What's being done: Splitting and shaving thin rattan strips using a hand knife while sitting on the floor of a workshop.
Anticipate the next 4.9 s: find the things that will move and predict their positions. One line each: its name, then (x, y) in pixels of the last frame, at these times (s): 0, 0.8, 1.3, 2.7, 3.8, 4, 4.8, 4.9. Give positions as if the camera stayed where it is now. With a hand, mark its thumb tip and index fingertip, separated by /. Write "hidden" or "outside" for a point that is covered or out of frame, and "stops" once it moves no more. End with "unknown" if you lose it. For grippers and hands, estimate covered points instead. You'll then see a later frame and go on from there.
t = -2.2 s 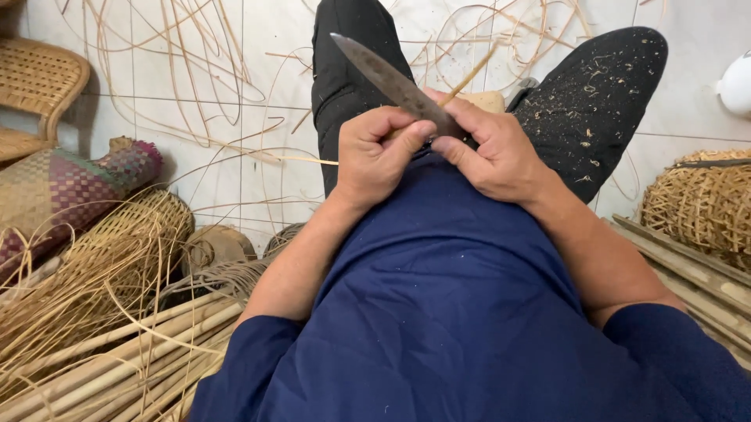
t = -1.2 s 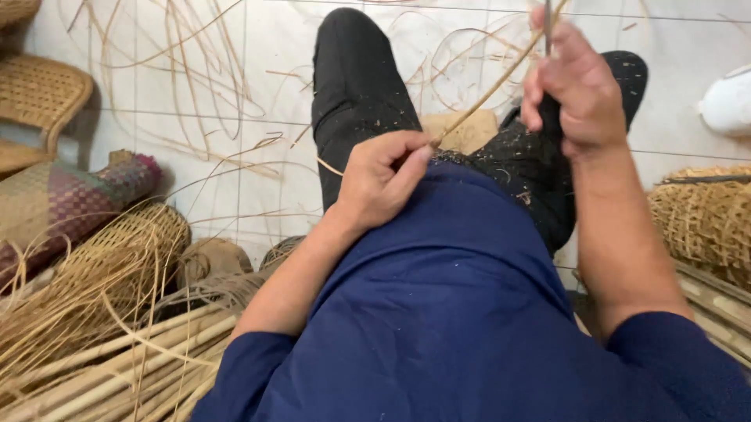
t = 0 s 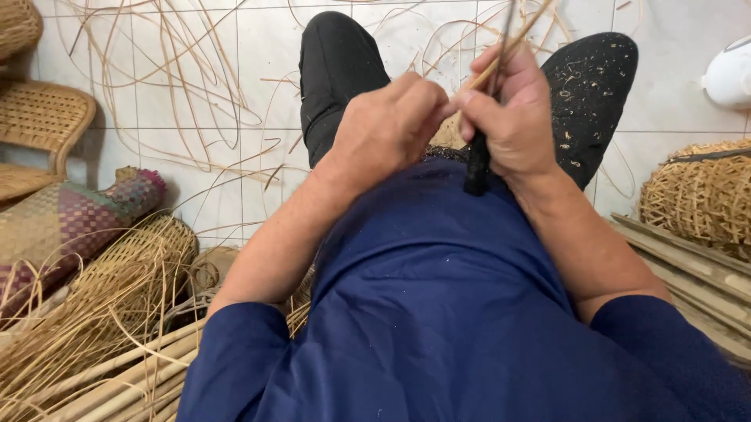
knife with black handle: (495, 80) (473, 108) (493, 86) (501, 91) (548, 46) (535, 63) (483, 132) (476, 134)
long thin rattan strip: (467, 89) (426, 107) (427, 110) (432, 118) (428, 117) (428, 118) (424, 122) (423, 122)
left hand: (447, 105)/(436, 104) (397, 138)/(411, 132) (401, 141)/(414, 141) (409, 142)/(416, 150) (388, 154)/(394, 154) (389, 157)/(394, 157) (393, 139)/(396, 132) (390, 143)/(394, 131)
right hand: (466, 99)/(478, 66) (463, 118)/(441, 54) (485, 81)/(464, 31) (485, 91)/(476, 17) (554, 47)/outside (529, 56)/outside (468, 131)/(445, 74) (465, 133)/(438, 84)

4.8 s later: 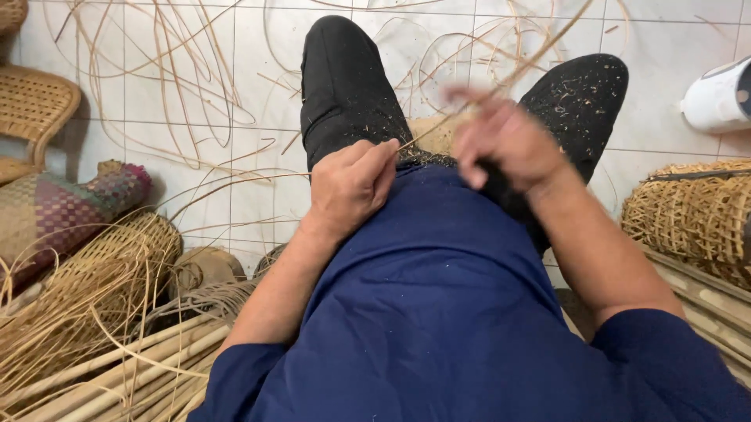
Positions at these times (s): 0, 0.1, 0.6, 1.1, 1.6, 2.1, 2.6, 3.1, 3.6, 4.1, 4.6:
knife with black handle: (479, 147) (472, 147) (542, 67) (479, 126) (474, 138) (439, 157) (483, 87) (475, 78) (422, 109) (414, 106) (408, 117)
long thin rattan strip: (422, 135) (421, 135) (427, 128) (426, 121) (427, 128) (429, 128) (432, 129) (434, 114) (439, 99) (439, 104) (434, 106)
left hand: (391, 151)/(394, 144) (388, 154)/(393, 143) (391, 163)/(394, 161) (397, 145)/(406, 149) (401, 145)/(412, 140) (408, 148)/(414, 140) (403, 149)/(412, 143) (405, 156)/(419, 135) (424, 142)/(439, 123) (414, 135)/(422, 136) (420, 141)/(430, 133)
right hand: (464, 145)/(443, 88) (461, 146)/(436, 98) (545, 54)/(540, 6) (478, 113)/(467, 67) (471, 129)/(437, 100) (453, 136)/(429, 96) (484, 101)/(478, 53) (475, 102)/(469, 50) (433, 140)/(421, 82) (429, 142)/(421, 92) (427, 150)/(422, 85)

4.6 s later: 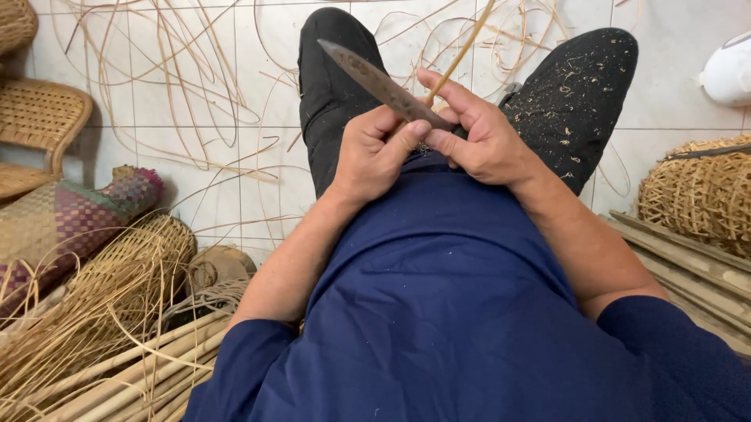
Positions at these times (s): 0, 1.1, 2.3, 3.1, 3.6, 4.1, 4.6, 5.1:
knife with black handle: (407, 105) (403, 96) (518, 47) (496, 103) (490, 110) (579, 70) (412, 118) (550, 44)
long thin rattan strip: (433, 93) (436, 97) (441, 88) (445, 97) (438, 101) (437, 104) (439, 105) (448, 103)
left hand: (420, 129)/(431, 121) (419, 128)/(410, 138) (413, 120)/(424, 109) (418, 129)/(423, 128) (415, 124)/(416, 122) (409, 129)/(416, 122) (421, 126)/(433, 134) (417, 137)/(433, 138)
right hand: (429, 138)/(420, 72) (420, 138)/(411, 73) (527, 52)/(497, 1) (486, 97)/(457, 42) (478, 104)/(459, 64) (587, 23)/outside (433, 146)/(415, 99) (543, 38)/outside

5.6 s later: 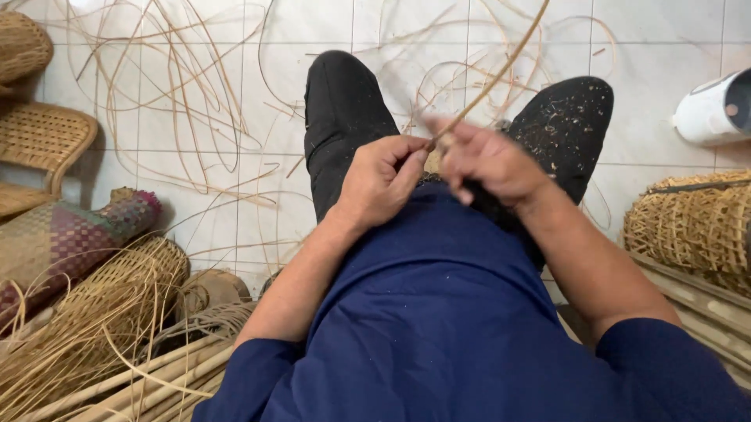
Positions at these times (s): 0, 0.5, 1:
knife with black handle: (452, 158) (510, 109) (495, 124)
right hand: (451, 165)/(422, 119) (501, 97)/(486, 54) (487, 109)/(467, 66)

